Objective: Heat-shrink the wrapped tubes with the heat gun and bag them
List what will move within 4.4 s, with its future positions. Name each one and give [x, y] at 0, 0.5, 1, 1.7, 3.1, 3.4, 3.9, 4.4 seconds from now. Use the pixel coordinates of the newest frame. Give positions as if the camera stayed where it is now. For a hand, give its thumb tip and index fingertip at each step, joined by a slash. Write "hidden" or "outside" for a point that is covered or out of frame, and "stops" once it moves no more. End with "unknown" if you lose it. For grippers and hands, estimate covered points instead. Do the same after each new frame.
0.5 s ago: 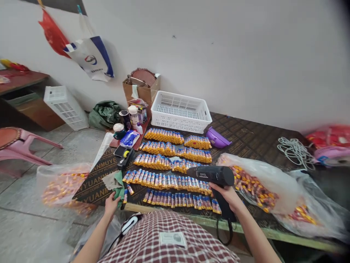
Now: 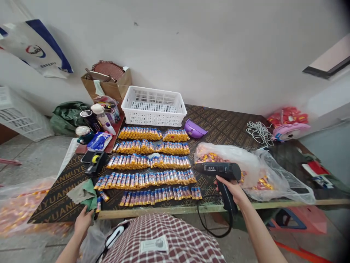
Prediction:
black heat gun: [222, 172] [221, 161] [211, 157] [170, 138] [99, 144] [120, 140] [153, 138] [190, 143]
right hand: [216, 177]/[216, 180] [217, 167]/[217, 169] [206, 163]/[207, 165] [167, 149]/[171, 150] [96, 154]/[103, 151] [117, 149]/[123, 147] [151, 146]/[156, 147] [188, 149]/[191, 150]

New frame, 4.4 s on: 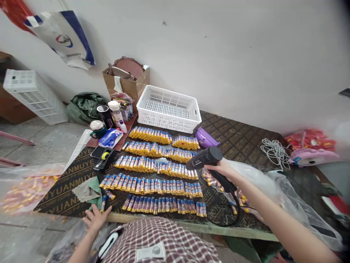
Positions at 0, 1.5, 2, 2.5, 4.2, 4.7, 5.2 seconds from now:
black heat gun: [207, 159] [174, 139] [142, 136] [153, 141] [225, 173] [216, 170] [186, 161]
left hand: [110, 203]/[92, 205] [116, 209]/[97, 206] unknown
right hand: [205, 166]/[207, 166] [171, 148]/[174, 149] [140, 145]/[144, 144] [149, 149]/[153, 148] [221, 179]/[223, 181] [213, 177]/[214, 178] [182, 169]/[185, 170]

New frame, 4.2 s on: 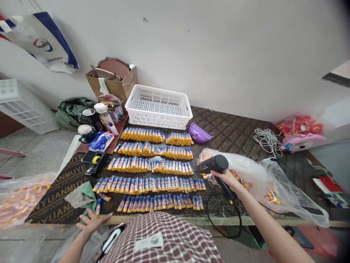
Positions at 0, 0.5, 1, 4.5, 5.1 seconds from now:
black heat gun: [214, 165] [205, 163] [174, 157] [195, 138] [168, 133]
right hand: [211, 171]/[213, 173] [202, 170]/[204, 171] [171, 166]/[174, 166] [193, 144]/[195, 146] [166, 139]/[169, 140]

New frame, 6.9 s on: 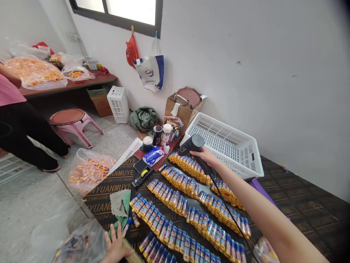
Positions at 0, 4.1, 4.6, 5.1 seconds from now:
black heat gun: [192, 145] [241, 170] [222, 156] [203, 151]
right hand: [190, 152]/[191, 152] [236, 176]/[237, 179] [218, 163]/[219, 165] [201, 156]/[202, 158]

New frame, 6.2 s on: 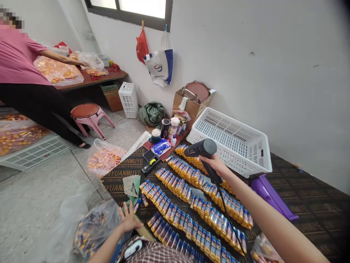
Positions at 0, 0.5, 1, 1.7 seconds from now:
black heat gun: [202, 150] [200, 170] [169, 196] [219, 256]
right hand: [199, 157]/[202, 159] [197, 181]/[199, 184] [164, 211]/[167, 210] outside

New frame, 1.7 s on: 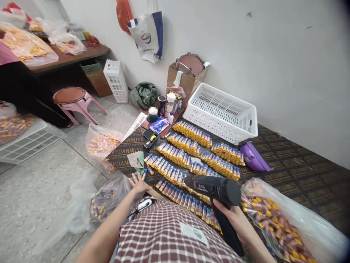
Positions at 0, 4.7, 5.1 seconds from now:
black heat gun: [218, 189] [286, 244] [279, 239]
right hand: [214, 199]/[213, 199] [288, 261]/[276, 249] [280, 256]/[268, 242]

